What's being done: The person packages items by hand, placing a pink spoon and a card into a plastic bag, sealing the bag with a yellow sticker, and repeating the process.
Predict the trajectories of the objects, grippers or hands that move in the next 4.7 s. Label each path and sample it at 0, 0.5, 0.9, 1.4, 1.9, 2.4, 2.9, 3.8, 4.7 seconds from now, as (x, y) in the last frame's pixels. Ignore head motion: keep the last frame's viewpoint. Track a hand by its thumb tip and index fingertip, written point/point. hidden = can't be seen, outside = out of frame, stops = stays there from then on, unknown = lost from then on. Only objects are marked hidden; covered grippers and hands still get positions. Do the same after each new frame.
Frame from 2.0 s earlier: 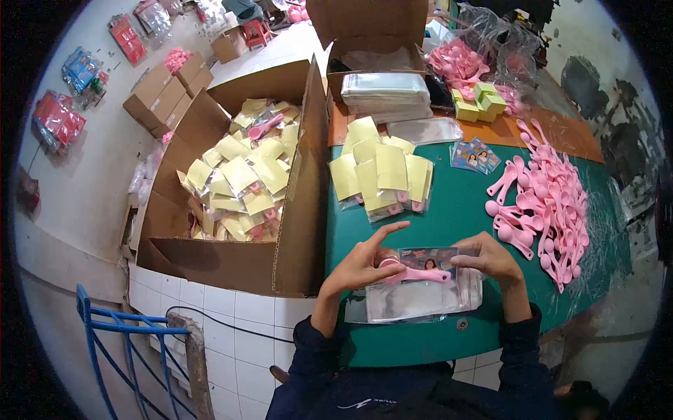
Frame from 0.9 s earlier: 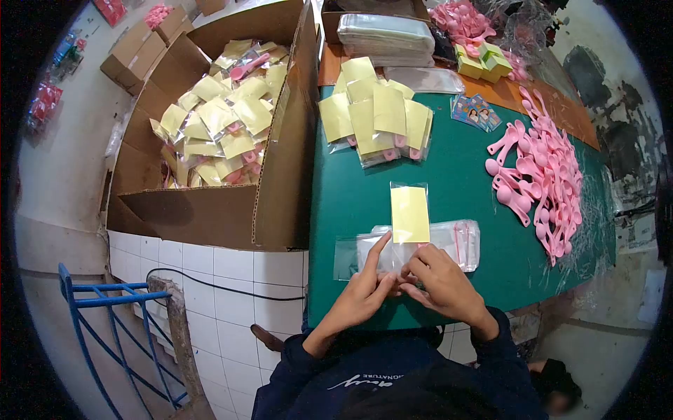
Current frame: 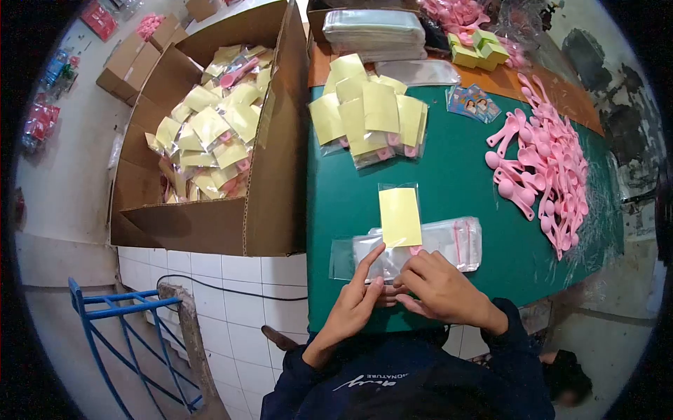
clear bag packed with spoon and yellow-backed card: (401, 230) (399, 236) (398, 237) (398, 235) (398, 235) (398, 239) (401, 247) (404, 247) (396, 212)
left hand: (380, 278)/(379, 247) (385, 278)/(378, 239) (386, 276)/(377, 239) (388, 278)/(377, 236) (388, 277)/(374, 234) (383, 278)/(389, 255) (390, 283)/(405, 275) (399, 290)/(395, 284) (392, 249)/(387, 211)
right hand: (402, 303)/(404, 285) (396, 306)/(397, 294) (447, 281)/(448, 263) (399, 303)/(397, 288) (402, 301)/(395, 286) (541, 177)/(545, 181) (419, 280)/(423, 262) (427, 280)/(430, 275) (478, 227)/(478, 210)

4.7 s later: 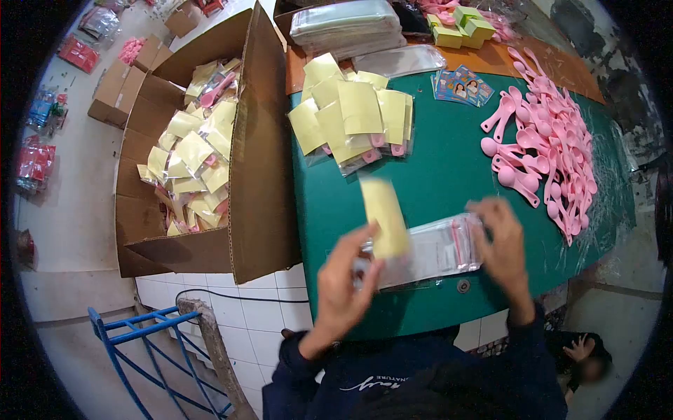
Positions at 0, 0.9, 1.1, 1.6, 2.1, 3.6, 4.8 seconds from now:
clear bag packed with spoon and yellow-backed card: (385, 220) (369, 154) stops
pink plastic spoon: hidden (465, 194) (457, 196) (439, 226) (393, 254) (380, 254) (394, 262)
clear plastic bag: (421, 252) (411, 247) (408, 249) (409, 252) (398, 246) (385, 251) (408, 256)
blue picture card: hidden hidden hidden hidden hidden (442, 189) (416, 249)
left hand: (381, 261)/(372, 224) (415, 235)/(410, 221) (413, 230)/(408, 208) (421, 231)/(422, 203) (403, 210)/(425, 213) (392, 210)/(408, 223) (411, 233)/(417, 198)
right hand: (475, 227)/(474, 208) (492, 175)/(499, 163) (488, 175)/(496, 163) (454, 202)/(458, 183) (457, 220)/(432, 216) (465, 179)/(460, 158) (433, 227)/(433, 216)

